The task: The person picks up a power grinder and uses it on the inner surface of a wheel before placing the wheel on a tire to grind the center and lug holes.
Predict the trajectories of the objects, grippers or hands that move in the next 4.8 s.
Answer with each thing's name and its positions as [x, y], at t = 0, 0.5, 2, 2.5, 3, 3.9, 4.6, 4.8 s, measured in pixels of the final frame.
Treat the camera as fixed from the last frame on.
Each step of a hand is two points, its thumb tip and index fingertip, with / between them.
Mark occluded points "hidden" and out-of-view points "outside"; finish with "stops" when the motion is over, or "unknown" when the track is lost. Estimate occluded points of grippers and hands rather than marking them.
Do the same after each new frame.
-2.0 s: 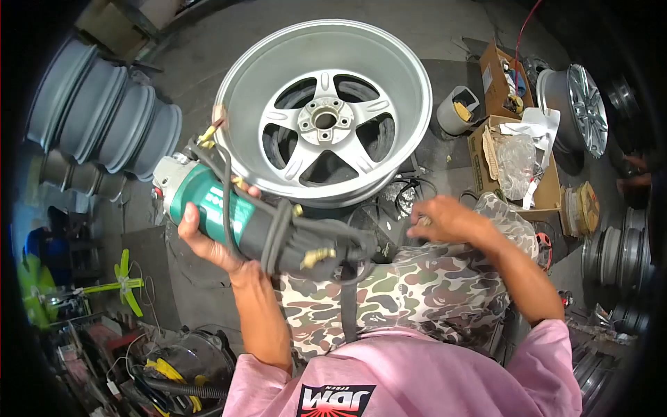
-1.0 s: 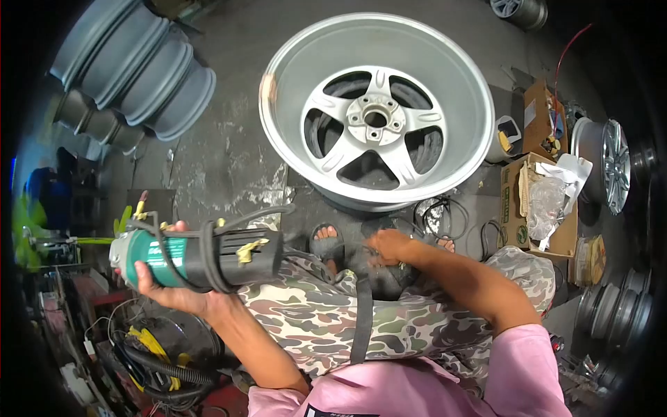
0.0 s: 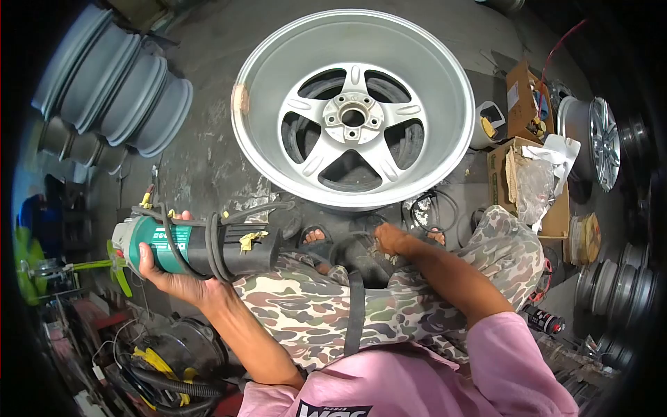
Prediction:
green and black angle grinder: [194, 248] [201, 238] [202, 257] [223, 239] [346, 218] [425, 220] [357, 191] [341, 201]
black grinder power cord: [217, 246] [235, 240] [223, 258] [262, 252] [390, 266] [446, 273] [407, 221] [418, 233]
left hand: [142, 245]/[152, 221] [149, 230]/[160, 202] [151, 254]/[160, 225] [172, 224]/[191, 196] [341, 234]/[353, 180] [408, 183]/[428, 158] [335, 168]/[346, 144] [313, 176]/[331, 148]
right hand: [373, 247]/[376, 239] [380, 223]/[386, 213] [363, 265]/[362, 262] [357, 270]/[354, 262] [582, 243]/[558, 258] [504, 297]/[450, 285] [372, 279]/[381, 252] [436, 291]/[436, 298]

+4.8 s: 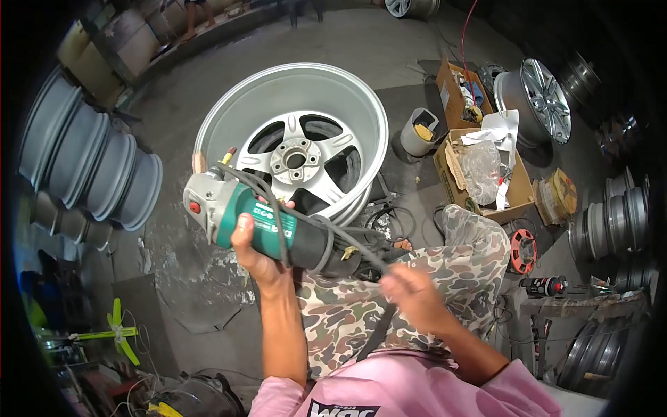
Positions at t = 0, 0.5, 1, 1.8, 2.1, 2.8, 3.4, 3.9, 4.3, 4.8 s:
green and black angle grinder: [269, 229] [233, 246] [223, 259] [344, 300] [326, 302] [220, 267] [349, 279] [412, 253] [396, 240] [395, 245]
black grinder power cord: [349, 240] [434, 222] [466, 200] [386, 269] [419, 253] [431, 223] [442, 239] [463, 222] [419, 263] [428, 261]
left hand: [240, 216]/[255, 192] [189, 240]/[199, 212] [179, 256]/[193, 223] [326, 311]/[357, 248] [310, 319]/[349, 258] [172, 267]/[189, 238] [374, 306]/[355, 252] [423, 276]/[418, 244] [398, 254]/[388, 230] [392, 262]/[387, 237]
right hand: [378, 284]/[384, 291] [518, 199]/[506, 213] [537, 196]/[528, 208] [393, 233]/[378, 218] [454, 200]/[442, 198] [544, 193]/[546, 203] [482, 198]/[494, 195] [470, 224]/[476, 226] [459, 268]/[459, 269] [455, 278]/[455, 278]

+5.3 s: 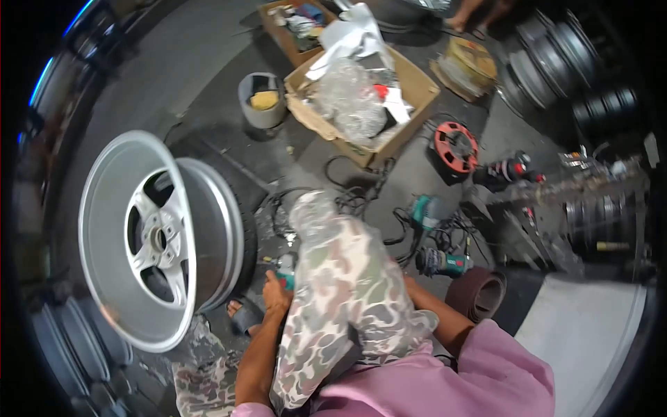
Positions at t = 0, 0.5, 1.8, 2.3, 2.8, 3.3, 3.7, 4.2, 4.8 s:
green and black angle grinder: [286, 275] hidden hidden hidden hidden hidden hidden hidden [272, 288]
black grinder power cord: [343, 237] [354, 226] [263, 229] [246, 277] [179, 294] [174, 302] [176, 299] [177, 283] [162, 278]
green and black power polisher: [445, 263] [445, 263] [445, 263] [445, 263] [443, 268] [447, 269] [424, 284] [435, 319] [426, 330]
teal palm sander: [428, 212] [428, 212] [464, 240] [445, 239] stops
left hand: [292, 287]/[273, 277] [281, 293]/[276, 294] [259, 235]/[262, 250] [211, 310]/[209, 338] [135, 393]/[157, 400] [139, 388]/[158, 395] [141, 379]/[162, 391] [139, 367]/[160, 381] [129, 374]/[152, 385]
right hand: [365, 272]/[368, 266] [407, 232]/[413, 228] [473, 253]/[474, 261] [449, 257]/[447, 254] [436, 278]/[444, 260] [426, 264]/[428, 252] [409, 289]/[414, 270] [412, 309]/[429, 293] [416, 306]/[428, 298]

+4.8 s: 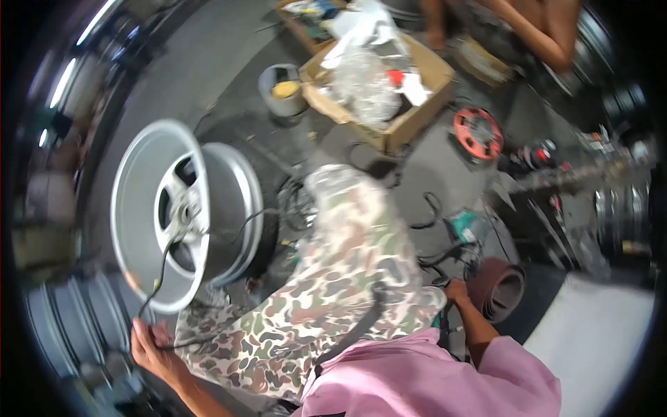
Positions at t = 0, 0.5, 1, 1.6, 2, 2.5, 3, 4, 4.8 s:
black grinder power cord: [177, 238] [136, 230] [225, 283] [238, 291] [245, 294] [233, 293] [248, 265] [276, 243] [282, 242]
green and black power polisher: [443, 318] hidden hidden hidden hidden hidden hidden hidden [433, 306]
left hand: [132, 323]/[153, 337] [104, 298]/[124, 305] [213, 331]/[207, 338] [239, 329]/[233, 325] [249, 332]/[243, 329] [242, 331]/[236, 330] [252, 320]/[247, 317] [275, 288]/[271, 293] [280, 286]/[271, 294]
right hand: [437, 293]/[450, 287] [383, 221]/[389, 214] [283, 180]/[285, 171] [288, 200]/[289, 192] [294, 203]/[296, 196] [293, 205]/[306, 196] [327, 186]/[334, 177] [469, 119]/[475, 124] [469, 127]/[469, 128]

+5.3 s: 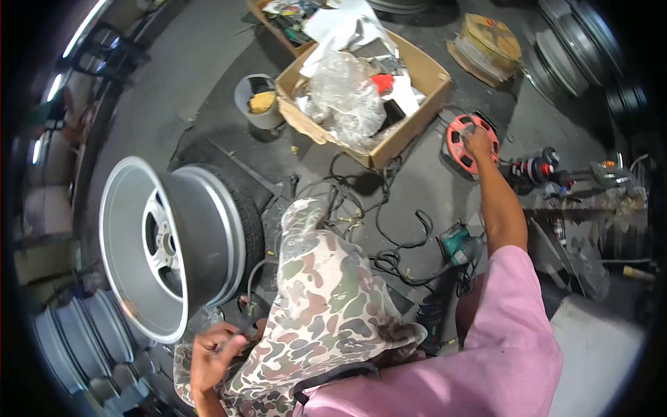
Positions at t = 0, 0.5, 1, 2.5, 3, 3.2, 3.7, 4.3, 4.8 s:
black grinder power cord: [251, 287] [231, 297] [259, 240] [419, 181] [418, 200] [417, 202] [418, 199] stops
left hand: [244, 340]/[240, 351] [186, 353]/[194, 356] [243, 351]/[240, 344] [226, 355]/[222, 350] [153, 349]/[162, 362] [152, 344]/[163, 358] [151, 332]/[163, 344] [152, 325]/[163, 338] [148, 330]/[156, 343]
right hand: [466, 131]/[472, 131] [415, 174]/[417, 173] [286, 190]/[293, 186] [515, 109]/[517, 109] [498, 136]/[501, 133] [498, 133]/[501, 131] [497, 130]/[499, 128] [494, 132]/[493, 133] [494, 131]/[492, 127]

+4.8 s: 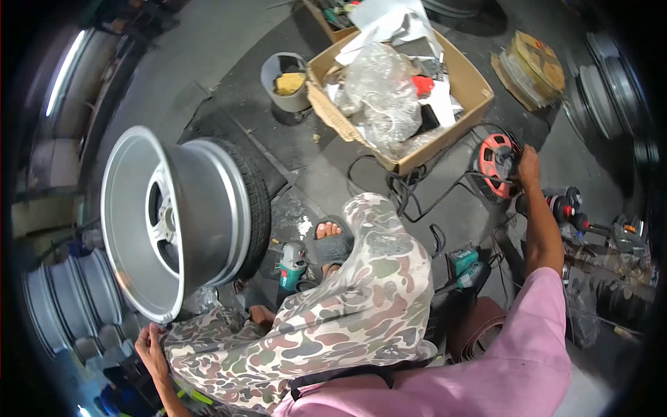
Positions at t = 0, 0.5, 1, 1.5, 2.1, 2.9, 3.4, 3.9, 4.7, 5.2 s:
green and black angle grinder: [290, 275] [290, 275] [290, 275] [290, 275] [290, 275] [290, 275] [290, 275] [290, 275] [303, 270] [291, 250]
silver five-spoke wheel: [174, 221] [174, 221] [174, 221] [170, 221] [173, 281] [152, 241] [165, 221] [132, 256] [120, 264] [120, 264]
black grinder power cord: [438, 201] [429, 166] hidden hidden hidden hidden hidden hidden hidden hidden
left hand: [151, 324]/[159, 337] [146, 346]/[147, 351] [162, 312]/[156, 301] [186, 308]/[176, 304] [165, 348]/[153, 351] [64, 217]/[69, 225] [65, 208]/[72, 215] [36, 280]/[41, 272] [158, 330]/[153, 329] [188, 316]/[181, 306]
right hand: [524, 153]/[522, 148] [506, 116]/[512, 105] [172, 299]/[158, 280] [196, 293]/[187, 286] [162, 341]/[153, 335] [84, 289]/[79, 287] [183, 262]/[184, 253] [269, 283]/[295, 265] [280, 274]/[299, 273] [273, 256]/[292, 245]

